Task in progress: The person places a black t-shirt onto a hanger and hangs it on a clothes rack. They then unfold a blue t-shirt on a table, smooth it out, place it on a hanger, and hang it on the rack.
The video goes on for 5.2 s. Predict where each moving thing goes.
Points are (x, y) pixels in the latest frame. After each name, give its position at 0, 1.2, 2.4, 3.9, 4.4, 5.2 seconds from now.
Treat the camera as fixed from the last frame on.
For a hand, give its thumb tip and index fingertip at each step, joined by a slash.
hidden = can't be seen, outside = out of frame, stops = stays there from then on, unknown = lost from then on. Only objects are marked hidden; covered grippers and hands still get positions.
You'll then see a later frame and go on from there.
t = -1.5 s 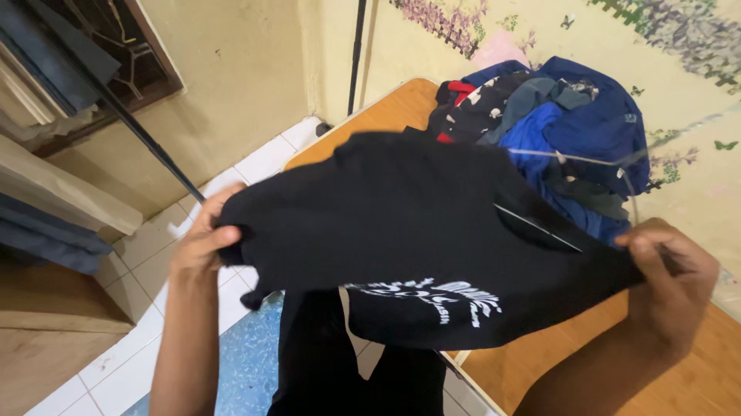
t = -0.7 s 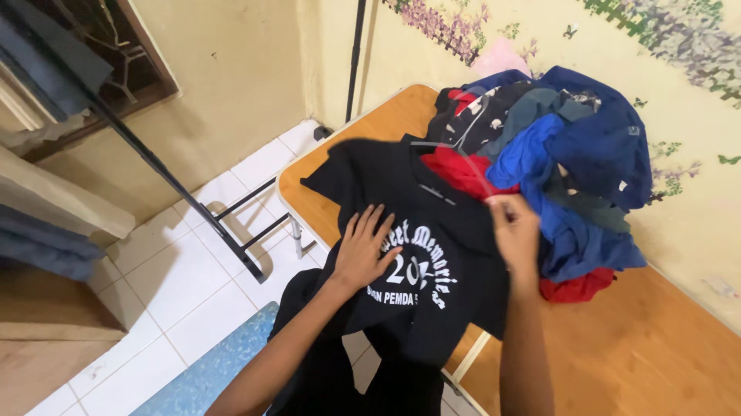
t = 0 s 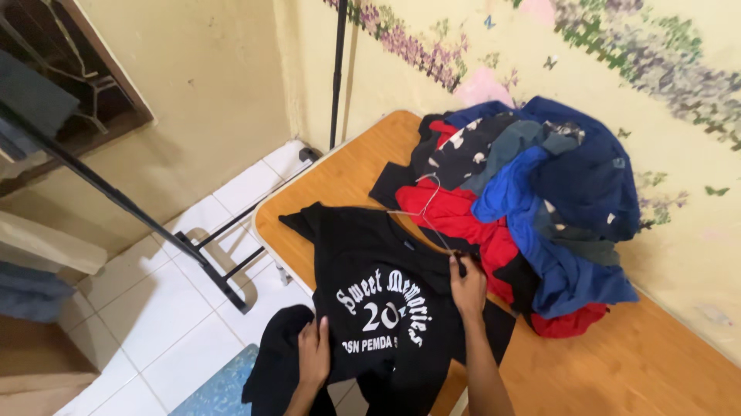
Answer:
black printed t-shirt: (384, 295) (379, 296) (347, 290) (384, 348) (388, 369) (387, 364)
single wire hanger: (423, 214) (392, 183) (398, 201) (380, 274) (377, 283) (448, 277)
left hand: (330, 320)/(314, 312) outside/(454, 362) (364, 305)/(354, 280) (361, 270)/(353, 262) (374, 297)/(366, 292) (340, 310)/(327, 291)
right hand: (453, 258)/(457, 255) (475, 244)/(484, 265) (423, 248)/(427, 246) (474, 295)/(484, 297) (473, 309)/(481, 304) (498, 304)/(502, 301)

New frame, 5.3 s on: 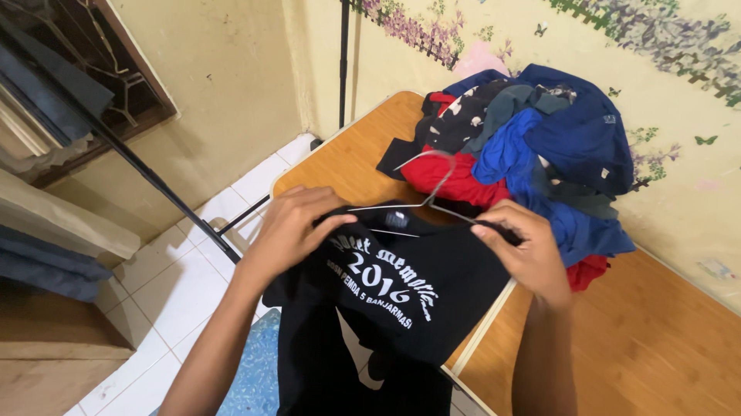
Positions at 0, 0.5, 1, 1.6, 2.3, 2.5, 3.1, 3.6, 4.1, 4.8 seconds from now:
black printed t-shirt: (384, 277) (374, 277) (379, 278) (386, 280) (374, 263) (373, 242) (381, 183) (388, 135) (359, 100) (360, 83)
single wire hanger: (426, 203) (378, 200) (373, 210) (387, 204) (389, 183) (408, 162) (444, 94) (444, 11) outside (466, 7)
left hand: (351, 223)/(339, 212) (329, 213)/(318, 202) (333, 228)/(332, 209) (365, 211)/(361, 209) (345, 205)/(329, 184) (311, 188)/(295, 173) (279, 159)/(278, 155) (295, 132)/(289, 137) (273, 115)/(273, 123) (256, 84)/(249, 85)
right hand: (475, 230)/(478, 226) (476, 241)/(479, 223) (469, 233)/(473, 229) (459, 237)/(461, 223) (463, 218)/(468, 214) (479, 195)/(484, 191) (506, 126)/(510, 124) (539, 54)/(547, 51) (501, 35)/(507, 36) (524, 71)/(529, 70)

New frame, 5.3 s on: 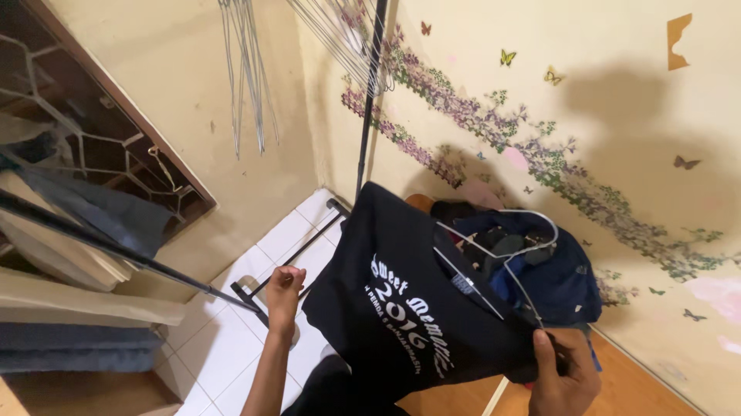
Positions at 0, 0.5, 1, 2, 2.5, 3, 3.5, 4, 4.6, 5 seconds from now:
black printed t-shirt: (405, 306) (431, 245) (460, 193) (409, 118) (385, 114) (361, 100) (363, 91) stops
single wire hanger: (506, 262) (552, 178) (548, 116) outside outside outside (375, 9) outside stops
bunch of wire hangers: (345, 40) (345, 40) (345, 40) (348, 66) (331, 85) (311, 97) (318, 103) (316, 96) (314, 93) (301, 90)
left hand: (307, 274)/(304, 275) (417, 315)/(398, 275) (363, 178)/(366, 181) (328, 60)/(346, 79) (298, 69)/(319, 90) (293, 68)/(309, 83) (315, 85)/(335, 86) (307, 94)/(332, 93) (264, 115)/(300, 109) (251, 91)/(275, 92)
right hand: (541, 337)/(543, 335) (561, 270)/(560, 280) (548, 209)/(547, 220) (456, 60)/(459, 74) (422, 43)/(427, 55) (384, 33)/(391, 40) (379, 57)/(389, 58) (338, 70)/(358, 48) (312, 89)/(325, 72) (264, 104)/(276, 76)

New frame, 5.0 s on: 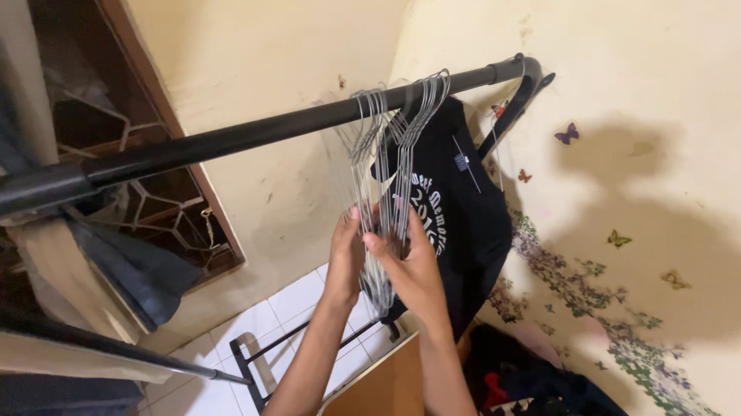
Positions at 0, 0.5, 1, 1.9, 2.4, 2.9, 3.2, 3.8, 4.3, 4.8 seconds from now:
bunch of wire hangers: (384, 191) (327, 204) (283, 208) (247, 278) (247, 278) (247, 278) hidden hidden hidden hidden
left hand: (351, 209)/(369, 204) (326, 236)/(339, 241) (271, 257)/(312, 263) (414, 394)/(421, 399) outside outside outside outside outside outside
right hand: (370, 239)/(386, 203) (332, 285)/(333, 243) (292, 328)/(306, 272) outside outside outside outside outside outside outside

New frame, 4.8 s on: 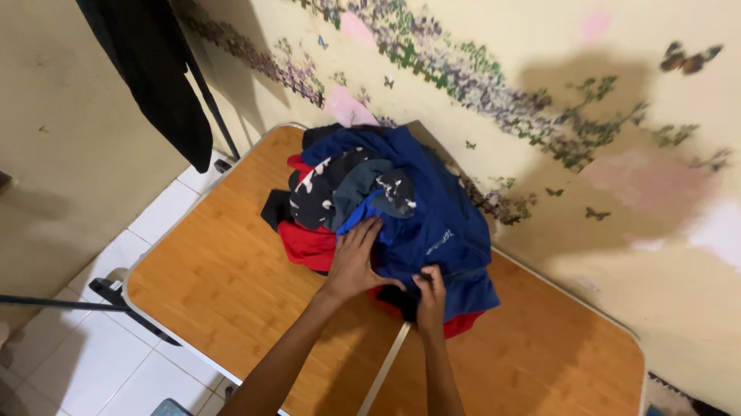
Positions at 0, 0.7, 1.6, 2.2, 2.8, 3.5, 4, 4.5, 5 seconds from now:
navy blue t-shirt: (434, 225) (379, 258) (370, 253) (345, 274) (343, 278) (346, 304) (341, 307) (345, 307) (347, 304)
black garment with white blotches: (322, 188) (322, 188) (322, 188) (432, 259) (420, 272) (474, 236) (437, 234) (442, 241) (444, 246)
left hand: (401, 287)/(378, 219) (334, 329)/(335, 306) (374, 336)/(344, 305) (229, 357)/(233, 345) (301, 330)/(303, 325) (274, 333)/(288, 327) (282, 329)/(291, 326) (283, 330)/(292, 326) (304, 342)/(304, 338)
right hand: (419, 278)/(419, 277) (376, 385)/(379, 373) (400, 344)/(414, 325) (385, 285)/(434, 256) (383, 300)/(415, 281) (514, 271)/(539, 272) (483, 244)/(493, 233) (426, 302)/(454, 282) (405, 299)/(438, 289)

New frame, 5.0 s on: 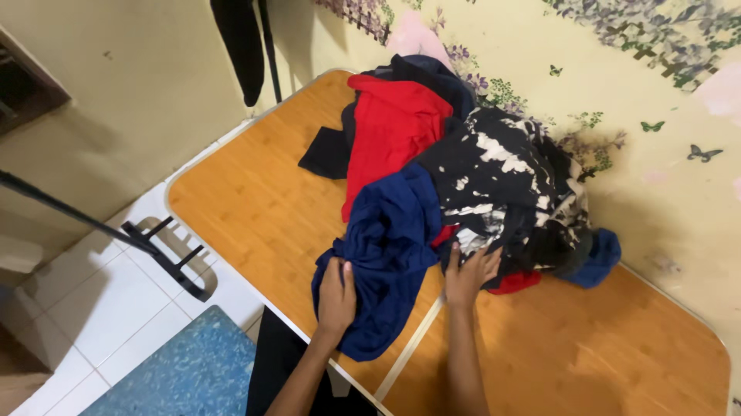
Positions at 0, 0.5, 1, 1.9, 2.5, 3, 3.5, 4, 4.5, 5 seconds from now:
navy blue t-shirt: (382, 254) (379, 263) (379, 260) (380, 273) (355, 281) (356, 282) (363, 285) (335, 314) (341, 343) (377, 341)
left hand: (346, 263)/(345, 263) (373, 280)/(345, 258) (368, 279)/(347, 268) (353, 280)/(341, 281) (301, 281)/(287, 270) (350, 391)/(353, 310) (335, 361)/(339, 340) (324, 350)/(328, 313) (358, 372)/(359, 335) (307, 320)/(309, 319)
right hand: (453, 244)/(490, 239) (448, 252)/(492, 236) (449, 257)/(493, 236) (443, 264)/(486, 246) (380, 317)/(380, 310) (400, 307)/(395, 301) (390, 311)/(392, 298) (380, 335)/(380, 320) (382, 339)/(379, 302) (448, 308)/(437, 290)

